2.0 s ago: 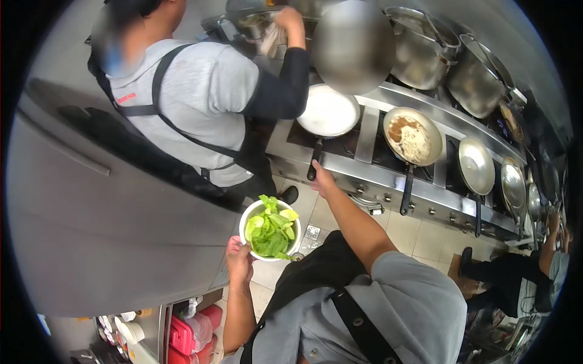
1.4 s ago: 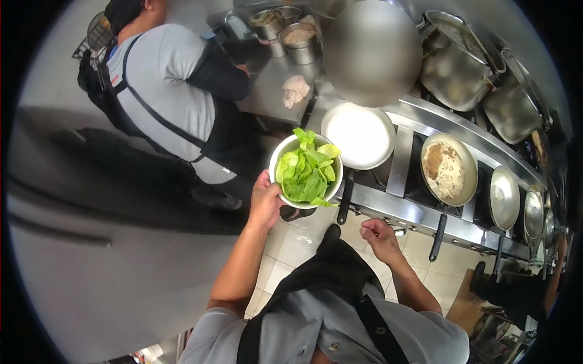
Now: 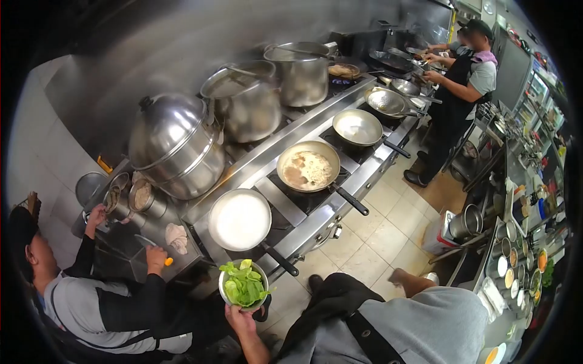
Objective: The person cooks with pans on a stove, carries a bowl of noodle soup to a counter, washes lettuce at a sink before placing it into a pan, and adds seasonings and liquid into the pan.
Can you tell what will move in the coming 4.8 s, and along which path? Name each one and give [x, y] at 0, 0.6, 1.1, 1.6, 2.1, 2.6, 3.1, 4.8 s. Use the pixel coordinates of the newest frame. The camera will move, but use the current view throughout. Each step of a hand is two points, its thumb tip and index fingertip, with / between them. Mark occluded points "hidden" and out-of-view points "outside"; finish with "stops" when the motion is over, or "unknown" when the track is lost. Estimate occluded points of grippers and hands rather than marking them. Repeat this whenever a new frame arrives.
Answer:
small steel bowl: [244, 286] [305, 218] [367, 133] [370, 139] [365, 148] [361, 153] [358, 156] [363, 142]
green lettuce leaves: [244, 284] [305, 217] [367, 132] [369, 138] [363, 146] [360, 152] [357, 154] [363, 142]
long-handled mesh skimmer: [343, 70] [343, 70] [343, 70] [344, 69] [350, 65] [354, 66] [358, 65] [384, 101]
left hand: [238, 302]/[234, 290] [305, 232]/[297, 223] [369, 131]/[361, 130] [377, 142]/[365, 141] [374, 153]/[361, 151] [372, 161]/[359, 159] [368, 163]/[355, 161] [372, 142]/[363, 143]
right hand: [386, 280]/[391, 282] [403, 198]/[403, 202] [423, 119]/[420, 120] [375, 66]/[373, 70] [374, 69]/[374, 69] [375, 70]/[375, 70] [382, 72]/[382, 72] [397, 154]/[395, 153]

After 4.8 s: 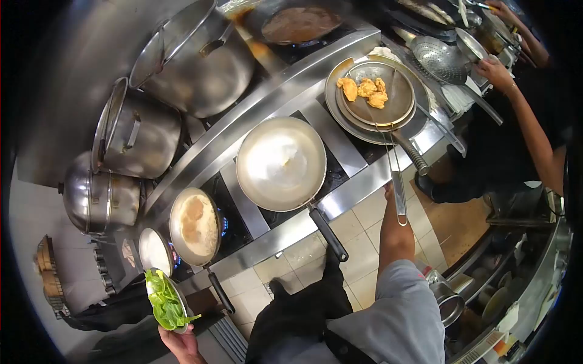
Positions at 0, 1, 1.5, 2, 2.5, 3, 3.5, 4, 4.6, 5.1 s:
small steel bowl: [168, 300] [170, 294] [167, 296] [152, 328] [147, 337] [118, 309] [103, 273] [101, 242] [107, 239] [108, 239]
green lettuce leaves: [167, 300] [169, 293] [167, 294] [153, 325] [148, 334] [118, 308] [102, 272] [97, 246] [104, 242] [105, 242]
left hand: [164, 316]/[165, 304] [162, 310]/[166, 296] [159, 311]/[164, 299] [155, 343]/[154, 334] [149, 346]/[150, 341] [117, 317]/[118, 312] [100, 278]/[102, 276] [99, 247]/[100, 244] [104, 242]/[106, 240] [105, 242]/[107, 240]
right hand: [391, 175]/[389, 171] [394, 174]/[391, 170] [380, 196]/[381, 199] [350, 276]/[354, 276] [188, 341]/[192, 340] [151, 317]/[151, 313] [108, 283]/[107, 278] [94, 246]/[91, 242] [103, 241]/[100, 237] [102, 243]/[101, 240]

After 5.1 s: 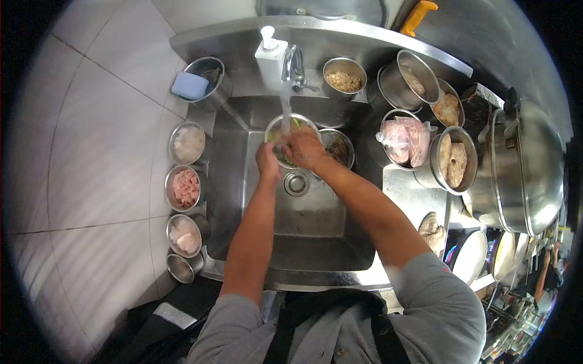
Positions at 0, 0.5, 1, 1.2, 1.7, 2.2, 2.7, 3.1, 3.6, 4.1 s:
small steel bowl: [291, 141] [288, 139] [293, 144] [306, 184] [312, 217] [379, 255] [467, 276] [470, 277] [484, 284] [484, 284]
green lettuce leaves: [285, 146] [273, 136] [271, 125] [292, 154] [333, 211] [357, 246] [476, 271] [478, 266] [461, 266] [461, 266]
left hand: [269, 140]/[276, 140] [277, 141]/[282, 139] [334, 160]/[286, 118] [325, 184]/[291, 170] [333, 215]/[310, 204] [366, 259]/[379, 238] [471, 261]/[478, 254] [473, 265]/[478, 259] [490, 274]/[493, 269] [485, 278]/[489, 271]
right hand: [289, 147]/[283, 134] [279, 146]/[284, 136] [302, 146]/[294, 118] [297, 189]/[293, 173] [308, 221]/[308, 212] [384, 259]/[382, 245] [503, 278]/[500, 267] [493, 268]/[490, 265] [493, 292]/[499, 282] [492, 282]/[493, 278]

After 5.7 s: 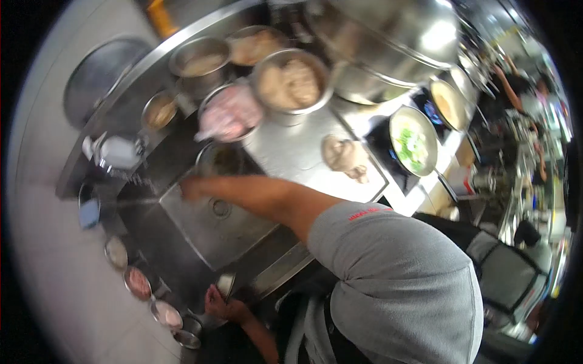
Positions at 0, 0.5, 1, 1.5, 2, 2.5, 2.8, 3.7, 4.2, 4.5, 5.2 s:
small steel bowl: [225, 287] [267, 257] [355, 217] [343, 200] [346, 234] [408, 250] [408, 230] [502, 205] [510, 247] [497, 260] outside
left hand: [222, 289]/[212, 283] [258, 268]/[254, 255] [346, 236]/[356, 214] [338, 225]/[331, 209] [353, 264]/[334, 261] [415, 274]/[412, 277] [421, 248]/[395, 253] [501, 193]/[496, 188] [499, 208]/[496, 206] [493, 228]/[490, 226] [474, 261]/[474, 256]
right hand: [189, 196]/[191, 192] [401, 196]/[394, 182] [461, 181]/[462, 172] [455, 195]/[458, 189] [465, 193]/[467, 185] [473, 174]/[472, 168] [473, 182]/[471, 176] [501, 217]/[499, 215] [507, 256]/[505, 257] [493, 269]/[492, 268] outside

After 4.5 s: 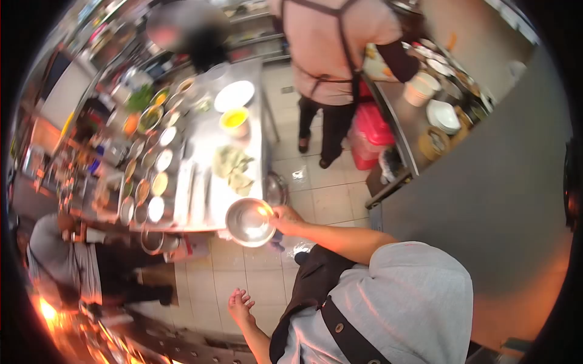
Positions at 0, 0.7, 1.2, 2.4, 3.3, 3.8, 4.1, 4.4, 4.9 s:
small steel bowl: [251, 222] [432, 39] [421, 39] hidden hidden hidden hidden hidden hidden
left hand: [238, 290]/[238, 287] [271, 216]/[263, 216] [269, 186]/[264, 188] [282, 257]/[279, 263] [351, 342]/[350, 339] [324, 329]/[323, 326] unknown
right hand: [272, 216]/[270, 217] [437, 51]/[436, 52] [426, 41]/[423, 42] [279, 141]/[281, 145] outside unknown

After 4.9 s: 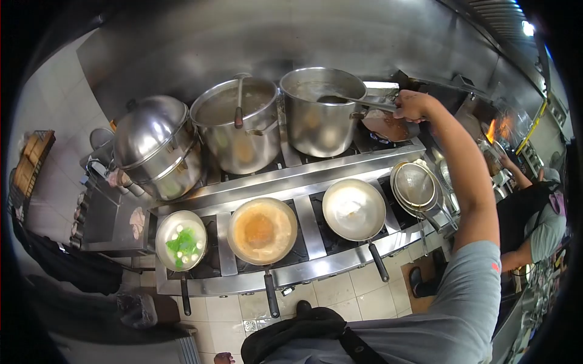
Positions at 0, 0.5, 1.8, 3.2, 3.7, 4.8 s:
steel ladle with wooden handle: [360, 103] [360, 94] [331, 70] [142, 297] [144, 272] [140, 278]
left hand: [231, 357]/[229, 354] [231, 361]/[233, 360] [229, 361]/[231, 361] outside outside [175, 350]/[177, 350]
right hand: [398, 114]/[404, 115] [367, 104]/[375, 113] [352, 48]/[341, 61] [159, 294]/[162, 294] [176, 293]/[181, 291] [175, 305]/[178, 304]

